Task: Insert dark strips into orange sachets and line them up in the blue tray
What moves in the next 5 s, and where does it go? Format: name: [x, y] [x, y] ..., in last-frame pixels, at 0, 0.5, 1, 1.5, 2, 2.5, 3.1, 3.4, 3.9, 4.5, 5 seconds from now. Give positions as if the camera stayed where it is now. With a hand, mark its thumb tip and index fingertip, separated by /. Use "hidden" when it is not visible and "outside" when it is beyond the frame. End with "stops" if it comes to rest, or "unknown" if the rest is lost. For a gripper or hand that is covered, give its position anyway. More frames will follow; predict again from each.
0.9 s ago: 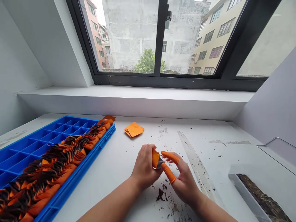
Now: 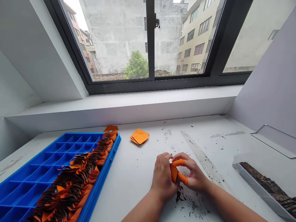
orange sachet: [174, 173] [173, 166] [168, 161] [164, 159] [163, 158] [165, 159] [164, 157] [166, 159] [162, 161] [161, 160] [164, 162]
dark strip: hidden hidden hidden hidden hidden hidden [256, 154] [213, 151] [171, 158] stops
left hand: [173, 174]/[174, 158] [175, 168]/[172, 161] [173, 161]/[168, 164] [172, 159]/[165, 161] [173, 160]/[165, 160] [174, 162]/[167, 162] [175, 161]/[166, 155] [176, 160]/[166, 154] [172, 162]/[163, 152] [168, 163]/[161, 148] [167, 166]/[163, 149]
right hand: [176, 170]/[173, 167] [178, 164]/[178, 163] [184, 163]/[182, 162] [247, 155]/[248, 157] [253, 173]/[242, 162] [254, 177]/[243, 164] [259, 155]/[263, 150] [221, 156]/[222, 147] [174, 158]/[177, 160] [175, 165]/[175, 164] [174, 162]/[175, 163]

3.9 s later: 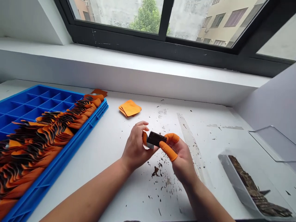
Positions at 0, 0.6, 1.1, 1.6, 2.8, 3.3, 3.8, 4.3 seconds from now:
orange sachet: [146, 139] [146, 138] [148, 140] [147, 139] [151, 140] [152, 143] [144, 135] [145, 135]
dark strip: [157, 139] [156, 142] [157, 139] [156, 142] [158, 146] [158, 145] [147, 137] [147, 139]
left hand: [157, 142]/[150, 131] [152, 142]/[149, 126] [151, 144]/[151, 128] [151, 144]/[150, 126] [150, 143]/[154, 126] [153, 147]/[157, 129] [151, 141]/[145, 125] [152, 143]/[144, 127]
right hand: [160, 140]/[163, 142] [159, 146]/[160, 146] [159, 144]/[160, 145] [161, 146]/[162, 148] [159, 147]/[164, 150] [156, 144]/[159, 145] [151, 144]/[145, 138] [152, 145]/[146, 138]

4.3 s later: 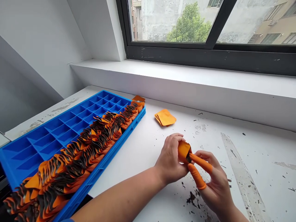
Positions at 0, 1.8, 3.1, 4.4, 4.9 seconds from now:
orange sachet: [184, 151] [187, 162] [186, 158] [184, 158] [184, 156]
left hand: [191, 162]/[186, 142] [107, 99]/[102, 93] [112, 107]/[109, 100] [186, 153]/[177, 157] [183, 146]/[178, 150]
right hand: [194, 165]/[189, 156] [203, 167]/[199, 162] [202, 165]/[198, 161] [187, 171]/[189, 159] [192, 165]/[189, 165]

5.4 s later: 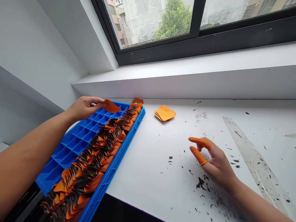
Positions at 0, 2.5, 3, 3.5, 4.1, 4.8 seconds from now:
orange sachet: [111, 107] hidden [114, 121] [114, 121] [114, 120] [114, 119]

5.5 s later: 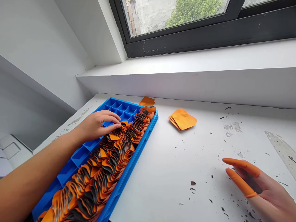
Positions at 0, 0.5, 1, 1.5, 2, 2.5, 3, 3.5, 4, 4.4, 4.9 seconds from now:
left hand: [121, 125]/[120, 126] [129, 135]/[129, 126] [133, 135]/[134, 129] [134, 131]/[133, 129] [126, 127]/[127, 125] [128, 134]/[130, 127] [134, 132]/[134, 131] [126, 102]/[128, 105] [202, 134]/[193, 100] [188, 133]/[175, 108] [189, 127]/[172, 100]
right hand: [226, 170]/[224, 161] [226, 172]/[223, 161] [226, 176]/[222, 160] [227, 175]/[221, 164] [226, 175]/[219, 163] [226, 177]/[219, 164] [225, 179]/[216, 166] [221, 178]/[213, 166] [238, 188]/[229, 170] [235, 202]/[221, 177] [226, 191]/[217, 163]

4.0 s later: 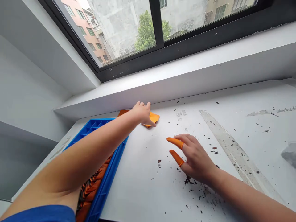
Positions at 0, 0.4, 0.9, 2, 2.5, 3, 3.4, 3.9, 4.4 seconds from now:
orange sachet: [153, 118] [150, 116] [148, 117] [154, 120] [166, 133] [168, 133] [175, 136] [181, 141] [178, 146]
left hand: [158, 125]/[150, 104] [153, 128]/[144, 113] [151, 123]/[139, 107] [160, 130]/[151, 118] [169, 144]/[166, 129] [173, 137]/[175, 134] [178, 146]/[173, 133] [191, 160]/[178, 133] [184, 155]/[180, 145]
right hand: [174, 149]/[167, 140] [172, 157]/[163, 146] [171, 155]/[164, 140] [176, 142]/[173, 129] [179, 135]/[177, 134] [176, 140]/[176, 136] [179, 139]/[180, 138] [172, 150]/[188, 149] [173, 170]/[180, 157]

